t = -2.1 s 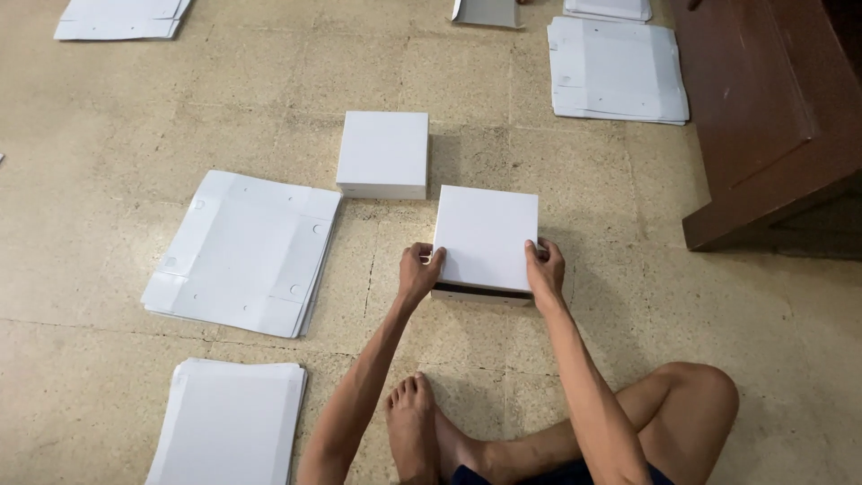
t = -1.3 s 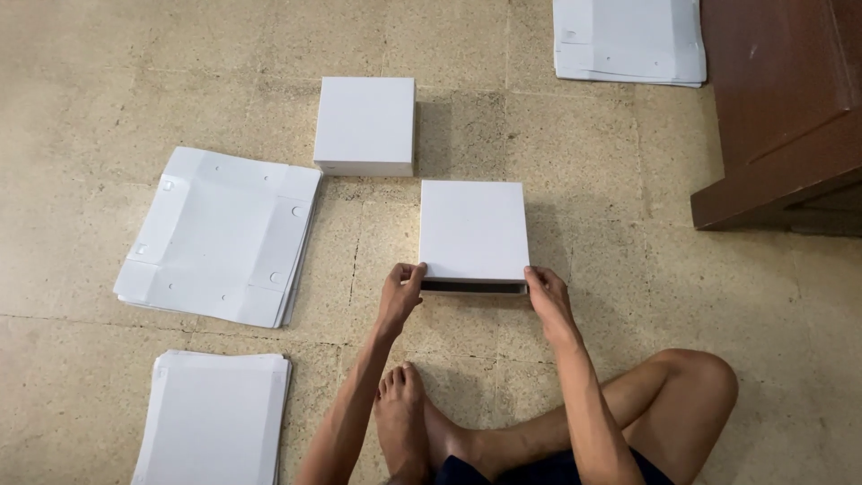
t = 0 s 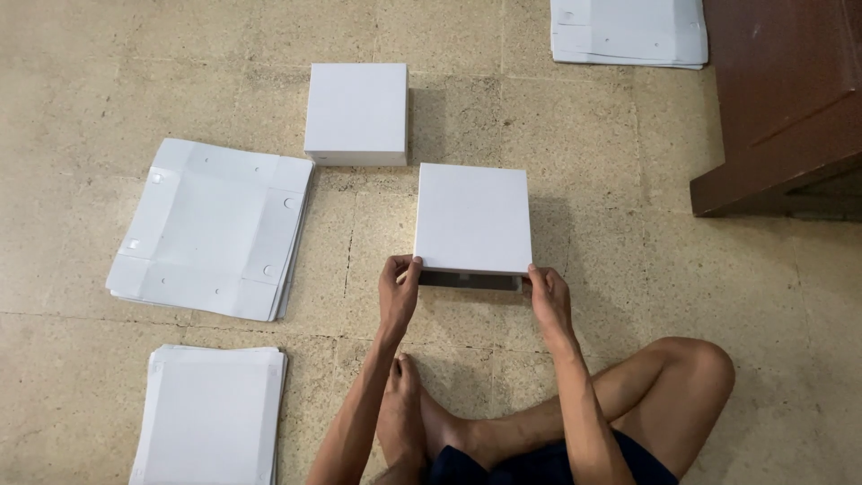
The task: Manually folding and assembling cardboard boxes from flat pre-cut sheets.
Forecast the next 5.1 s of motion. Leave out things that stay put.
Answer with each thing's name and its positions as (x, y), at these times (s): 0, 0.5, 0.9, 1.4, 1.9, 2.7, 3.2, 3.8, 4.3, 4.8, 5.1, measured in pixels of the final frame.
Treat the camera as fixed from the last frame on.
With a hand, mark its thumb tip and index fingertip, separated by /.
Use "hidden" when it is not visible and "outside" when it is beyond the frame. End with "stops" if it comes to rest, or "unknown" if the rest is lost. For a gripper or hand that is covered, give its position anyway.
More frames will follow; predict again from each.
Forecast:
white cardboard box with round side holes: (473, 225) (470, 241) (472, 241) (478, 240) (496, 245) (493, 249) (469, 257) (456, 253) (436, 259) (447, 253) (450, 258)
left hand: (420, 258)/(418, 264) (420, 283)/(417, 288) (421, 282)/(415, 291) (428, 285)/(422, 291) (447, 296)/(437, 302) (445, 296)/(436, 301) (418, 284)/(389, 274) (414, 270)/(404, 261) (383, 279)/(352, 281) (433, 290)/(402, 282) (431, 289)/(402, 280)
right hand: (534, 267)/(531, 281) (531, 283)/(530, 293) (533, 285)/(533, 295) (537, 285)/(537, 294) (559, 289)/(559, 296) (549, 294)/(545, 308) (493, 339)/(486, 340) (509, 276)/(522, 267) (493, 317)/(501, 311) (509, 265)/(517, 269) (518, 280)/(517, 293)

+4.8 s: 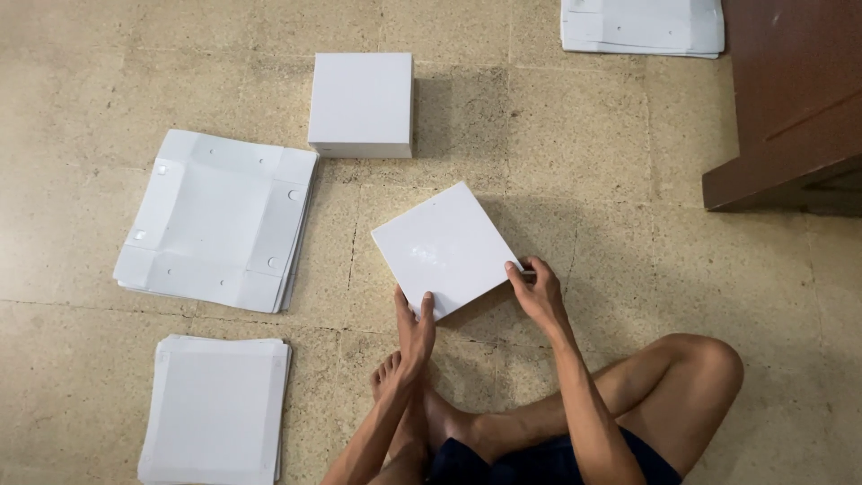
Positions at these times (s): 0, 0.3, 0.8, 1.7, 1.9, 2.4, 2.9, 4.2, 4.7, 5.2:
white cardboard box with round side holes: (446, 251) (449, 256) (459, 259) (465, 246) (466, 248) (465, 246) (464, 242) (465, 246) stops
left hand: (430, 289)/(400, 280) (429, 287)/(400, 277) (426, 296)/(412, 287) (419, 245)/(407, 222) (413, 242)/(409, 219) (410, 242)/(408, 220) (407, 245)/(410, 223) (411, 243)/(408, 225) (409, 246)/(408, 230) (420, 255)/(410, 252)
right hand: (507, 264)/(517, 268) (517, 279)/(517, 291) (520, 291)/(520, 304) (468, 234)/(492, 203) (419, 237)/(417, 206) (473, 234)/(486, 204) (403, 245)/(387, 225) (461, 213)/(480, 186) (465, 256)/(466, 224) (503, 263)/(502, 268)

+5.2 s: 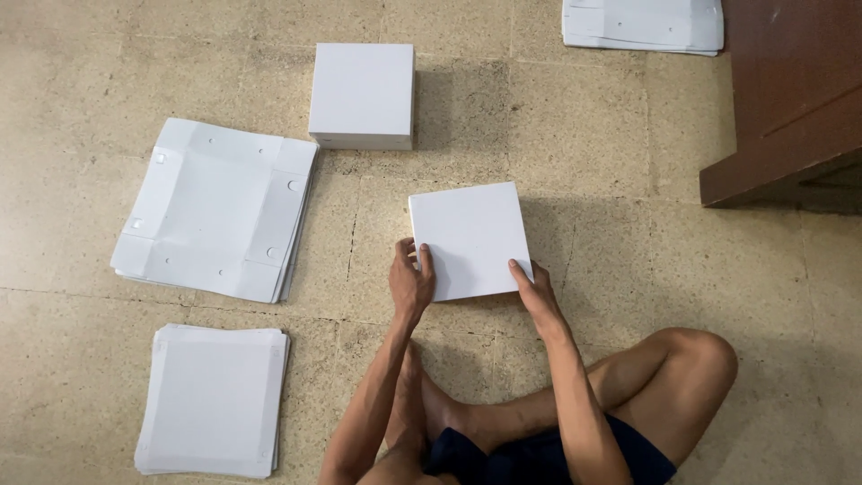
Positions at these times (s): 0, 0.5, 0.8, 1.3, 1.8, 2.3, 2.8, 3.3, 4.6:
white cardboard box with round side holes: (470, 242) (460, 250) (497, 241) (515, 289) (468, 272) (529, 297) (487, 284) (498, 297) (485, 139)
left hand: (425, 247)/(415, 243) (448, 259)/(440, 242) (455, 277)/(453, 270) (480, 293)/(466, 292) (431, 289)/(423, 284) (485, 316)/(465, 291) (419, 315)/(466, 313) (429, 324)/(435, 319) (469, 181)/(456, 153)
right hand: (509, 257)/(507, 262) (454, 312)/(500, 265) (448, 350)/(452, 296) (475, 279)/(475, 237) (534, 270)/(521, 251) (540, 305)/(522, 295) (528, 315)/(544, 294) (532, 332)/(548, 298) (514, 154)/(523, 133)

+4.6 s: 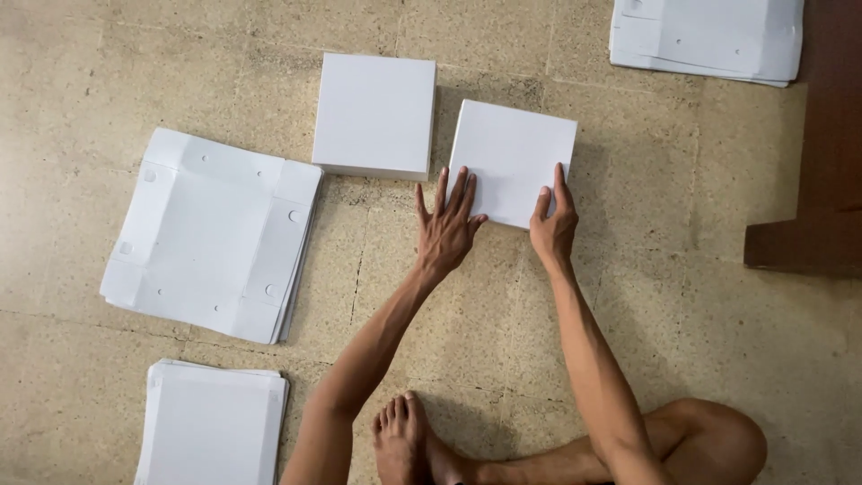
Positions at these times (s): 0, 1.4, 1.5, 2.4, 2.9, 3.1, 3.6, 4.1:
white cardboard box with round side holes: (510, 164) (500, 128) (500, 128) (504, 125) (495, 125) stops
white cardboard box with side tabs: (374, 116) (391, 117) (390, 118) (392, 115) (383, 106) stops
left hand: (487, 215)/(473, 178) (404, 142)/(361, 114) (404, 142)/(361, 114) (407, 143)/(365, 114) (295, 203)/(254, 193) (248, 249)/(203, 258) (252, 281)/(204, 303) (249, 282)/(203, 302)
right hand: (543, 186)/(557, 161) (536, 147)/(548, 117) (536, 147)/(549, 117) (535, 144)/(549, 114) (473, 124)/(489, 96) (372, 138)/(376, 106) (288, 187)/(291, 149) (288, 184)/(305, 150)

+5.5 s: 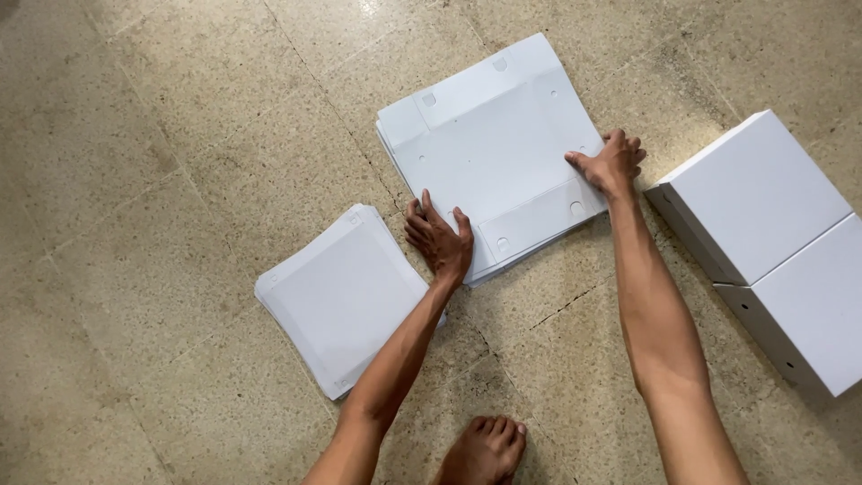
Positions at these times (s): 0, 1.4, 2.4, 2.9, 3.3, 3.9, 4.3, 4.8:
pre-cut cardboard sheet, white with grey back: (494, 156) (492, 151) (778, 360) (720, 480) (669, 439) (673, 440) (685, 463) (691, 463)
left hand: (458, 210)/(426, 189) (461, 205)/(432, 186) (449, 205)/(424, 192) (456, 214)/(431, 196) (540, 361)/(536, 334) (537, 377)/(526, 355) (554, 418)/(555, 410) outside/(643, 462)
right hand: (567, 154)/(604, 139) (570, 155)/(576, 145) (861, 468)/(848, 443) outside outside/(621, 472) outside outside outside

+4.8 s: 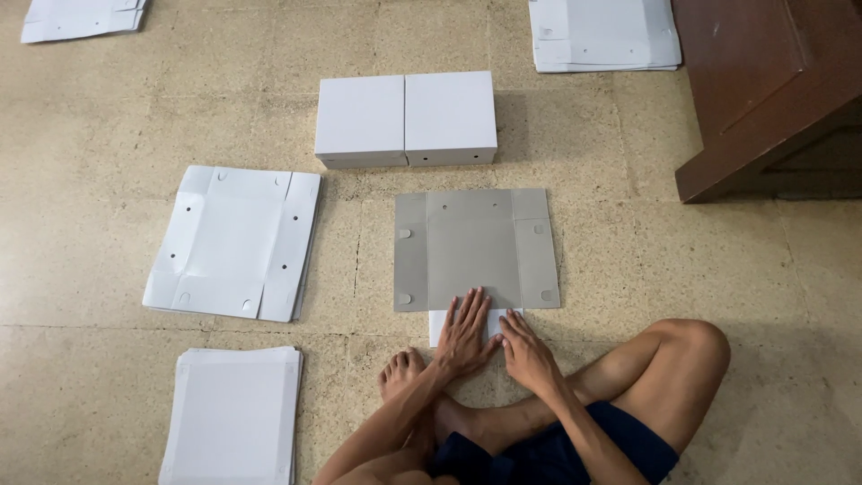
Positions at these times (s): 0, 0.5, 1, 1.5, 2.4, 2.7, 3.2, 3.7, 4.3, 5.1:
right hand: (508, 340)/(502, 318) (544, 313)/(554, 294) (518, 299)/(519, 284) (497, 316)/(510, 295) (497, 252)/(509, 234) (501, 303)/(512, 284) (501, 284)/(512, 265) (498, 240)/(507, 221) (508, 319)/(517, 298) (505, 261)/(517, 243)

